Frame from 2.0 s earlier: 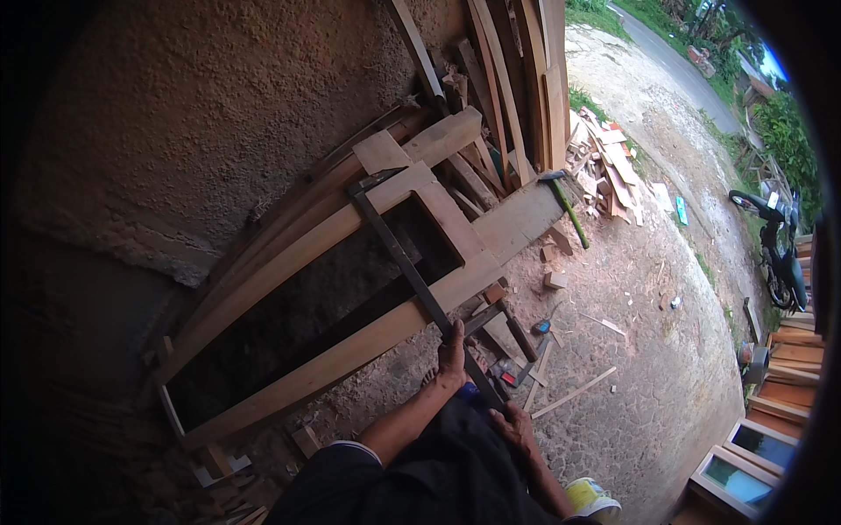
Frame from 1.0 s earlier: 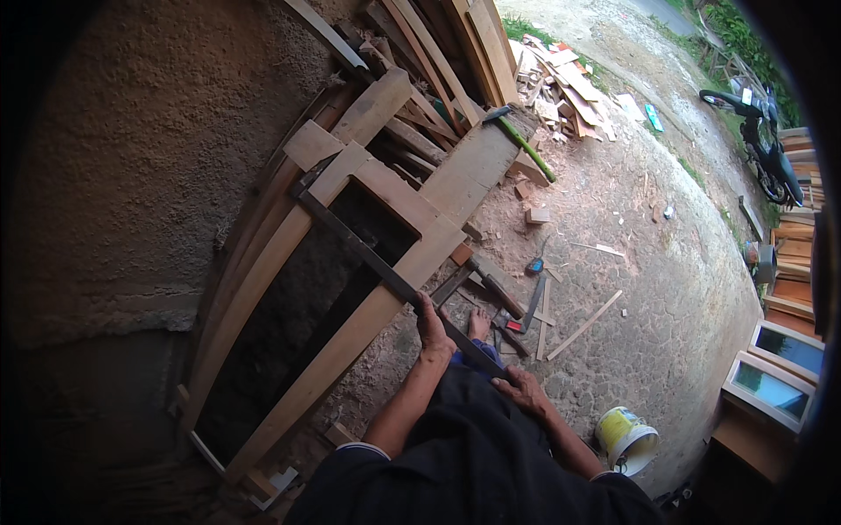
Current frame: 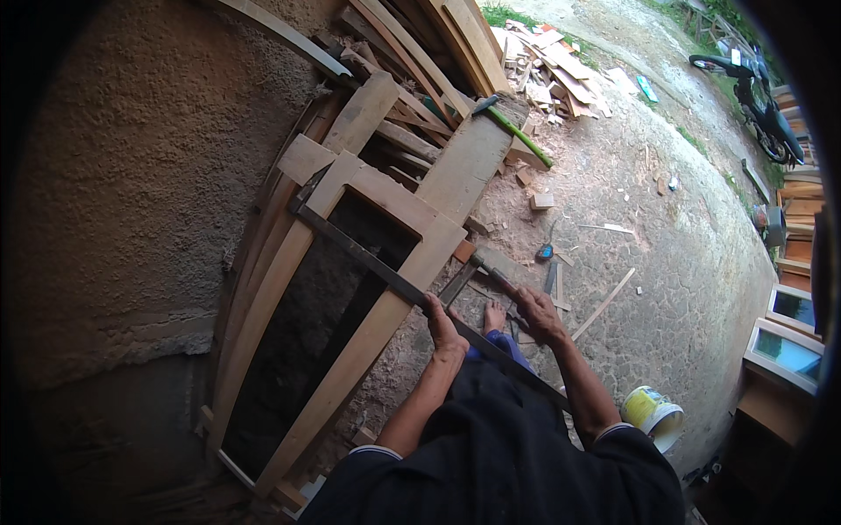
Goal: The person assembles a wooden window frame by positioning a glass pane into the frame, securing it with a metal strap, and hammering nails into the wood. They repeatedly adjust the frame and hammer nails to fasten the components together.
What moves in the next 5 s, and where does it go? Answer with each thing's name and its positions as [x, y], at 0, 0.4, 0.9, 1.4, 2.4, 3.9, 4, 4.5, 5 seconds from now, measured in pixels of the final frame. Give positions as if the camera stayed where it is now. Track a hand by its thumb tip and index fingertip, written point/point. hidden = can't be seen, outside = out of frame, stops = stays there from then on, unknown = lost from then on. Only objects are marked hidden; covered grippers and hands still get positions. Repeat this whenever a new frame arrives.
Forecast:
left hand: [425, 294]/[427, 297] [427, 296]/[434, 298] [434, 307]/[426, 343] [325, 181]/[320, 198] stops
right hand: [518, 289]/[513, 299] [496, 288]/[501, 279] [498, 294]/[506, 277] [504, 297]/[517, 291] [505, 298]/[512, 287] [503, 295]/[510, 285] [504, 291]/[514, 282] [498, 300]/[510, 288] [503, 306]/[508, 306]

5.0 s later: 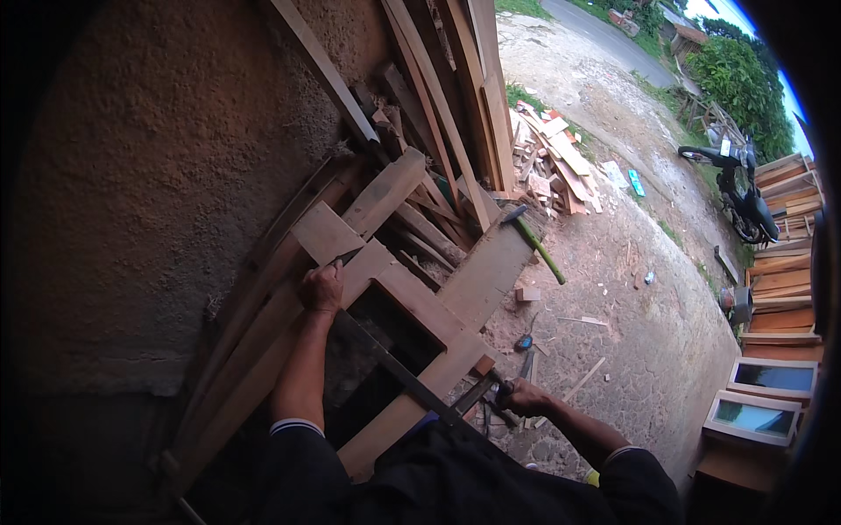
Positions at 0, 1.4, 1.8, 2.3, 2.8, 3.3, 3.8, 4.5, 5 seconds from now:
long metal bar clamp: [410, 381] [398, 372] [391, 369] [389, 369] [390, 369] [396, 371] [414, 383] [398, 375] [398, 375]
green-handled hammer: [537, 245] [486, 205] [366, 222] [355, 195] [360, 219] [392, 241] [514, 361] [435, 325] [426, 322]
left hand: [338, 262]/[331, 277] [346, 265]/[340, 282] [350, 267]/[342, 284] [353, 269]/[345, 285] [352, 268]/[344, 285] [350, 266]/[341, 284] [343, 264]/[334, 280] [416, 318]/[435, 334] [410, 314]/[432, 334]
right hand: [500, 405]/[505, 405] [498, 216]/[498, 211] [381, 223]/[355, 223] [366, 195]/[348, 195] [372, 211]/[343, 220] [408, 260]/[397, 237] [509, 367]/[515, 352] [429, 354]/[426, 340] [425, 349]/[426, 346]

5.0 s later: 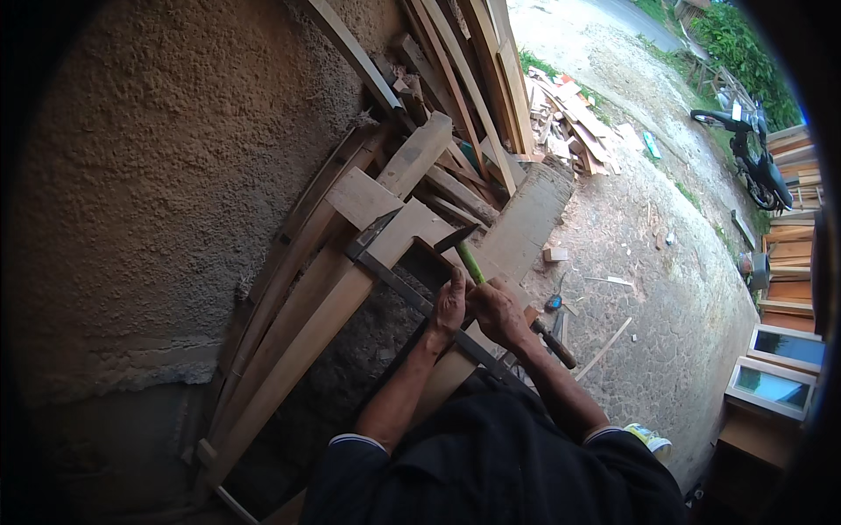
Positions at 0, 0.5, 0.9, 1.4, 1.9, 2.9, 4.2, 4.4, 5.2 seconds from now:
green-handled hammer: [474, 272] [470, 252] [464, 241] [447, 200] [439, 197] [448, 228] [449, 225] [449, 228] [451, 232]
small nail: hidden hidden [419, 268] [406, 234] [422, 222] [423, 218] [423, 218] hidden hidden
left hand: [455, 267]/[475, 288] [430, 267]/[451, 274] [425, 267]/[430, 265] [406, 236]/[407, 232] [428, 228]/[423, 225] [423, 223]/[422, 223] [386, 229]/[385, 229] stops
right hand: [471, 302]/[472, 299] [457, 271]/[458, 276] [454, 255]/[454, 260] [437, 222]/[440, 219] [428, 226]/[435, 221] [466, 256]/[454, 223] [468, 255]/[456, 222] [466, 257]/[455, 224] [473, 258]/[456, 225]

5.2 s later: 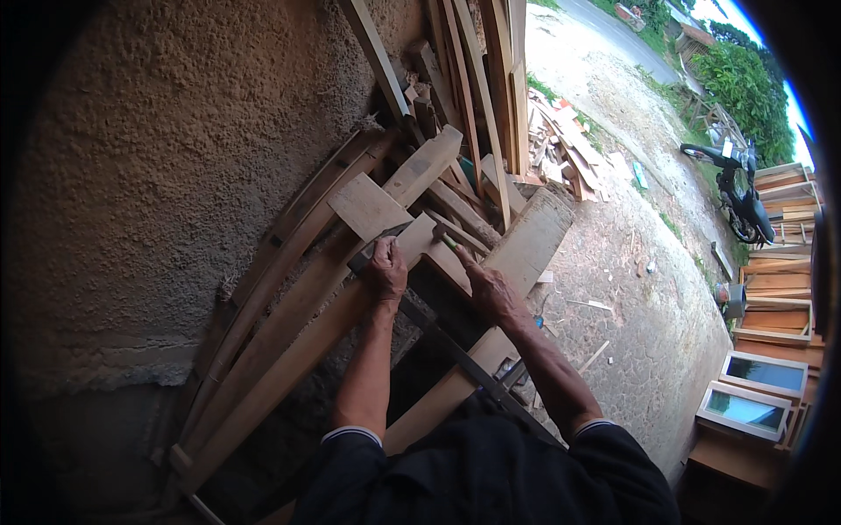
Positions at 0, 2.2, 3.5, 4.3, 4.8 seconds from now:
green-handled hammer: [459, 252] [489, 255] [452, 247] [451, 251] [453, 255]
left hand: [393, 241]/[393, 240] [416, 252]/[413, 252] [414, 246]/[410, 248] [410, 250]/[404, 251] [410, 251]/[406, 252]
right hand: [479, 280]/[464, 246] [480, 281]/[476, 271] [475, 281]/[458, 246] [474, 284]/[459, 254] [474, 277]/[461, 246]

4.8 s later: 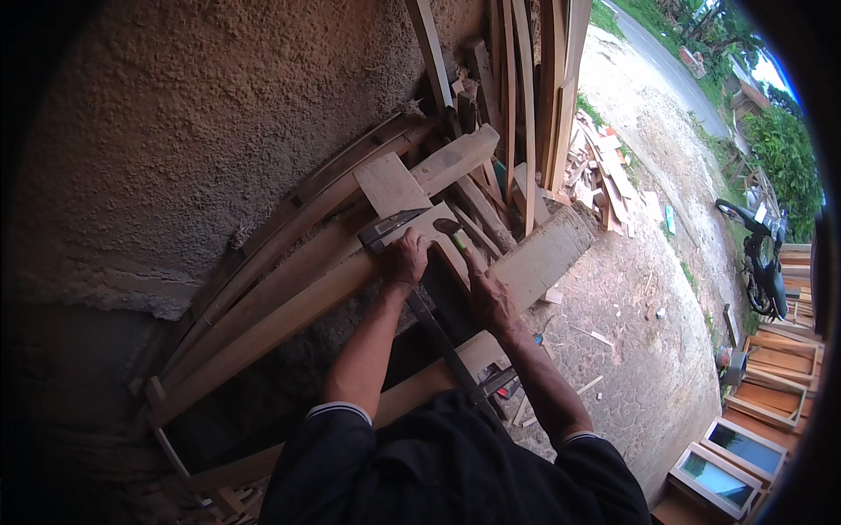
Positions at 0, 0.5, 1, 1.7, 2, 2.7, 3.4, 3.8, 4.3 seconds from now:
green-handled hammer: [464, 249] [464, 245] [469, 234] [478, 227] [472, 232] [455, 211] [475, 249] [462, 237] [461, 234]
small nail: hidden hidden hidden [452, 254] [449, 249] [440, 236] [434, 232] [435, 227] [433, 223]
left hand: [423, 237]/[420, 237] [424, 236]/[418, 238] [418, 228]/[452, 239] [439, 248]/[451, 259] [443, 253]/[444, 251] [438, 240]/[436, 240] [429, 233]/[430, 230] [434, 226]/[432, 227] [429, 224]/[425, 225]
right hand: [480, 276]/[473, 242] [478, 282]/[468, 245] [458, 267]/[455, 253] [454, 254]/[454, 254] [454, 250]/[454, 253] [447, 241]/[449, 237] [479, 283]/[482, 251] [476, 275]/[469, 240] [476, 275]/[468, 238]

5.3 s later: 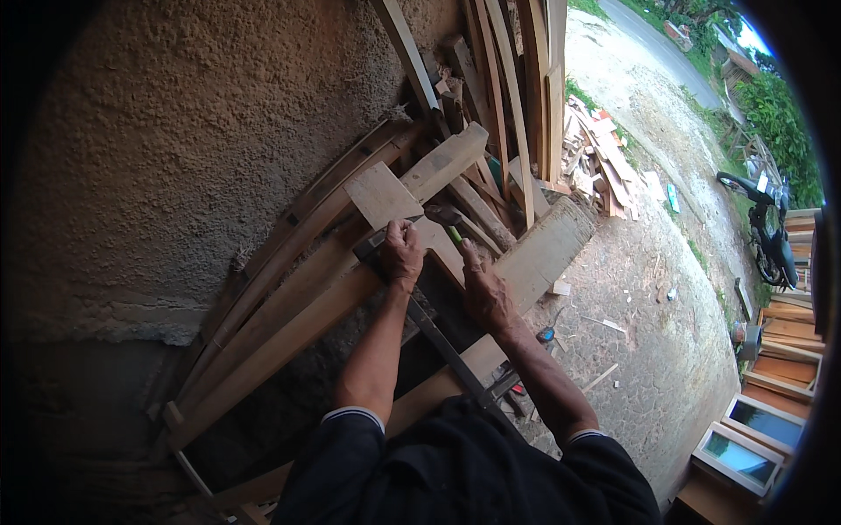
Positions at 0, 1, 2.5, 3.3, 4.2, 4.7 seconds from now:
green-handled hammer: [460, 243] [463, 241] [537, 301] [525, 288] [527, 333] [535, 335]
left hand: [411, 225]/[409, 227] [412, 221]/[410, 225] [490, 322]/[487, 317] [503, 315]/[499, 310] [501, 314]/[497, 308] [505, 257]/[499, 253]
right hand: [474, 272]/[464, 236] [482, 278]/[470, 243] [513, 320]/[512, 321] [505, 313]/[507, 310] [533, 369]/[533, 334] [542, 372]/[545, 336]

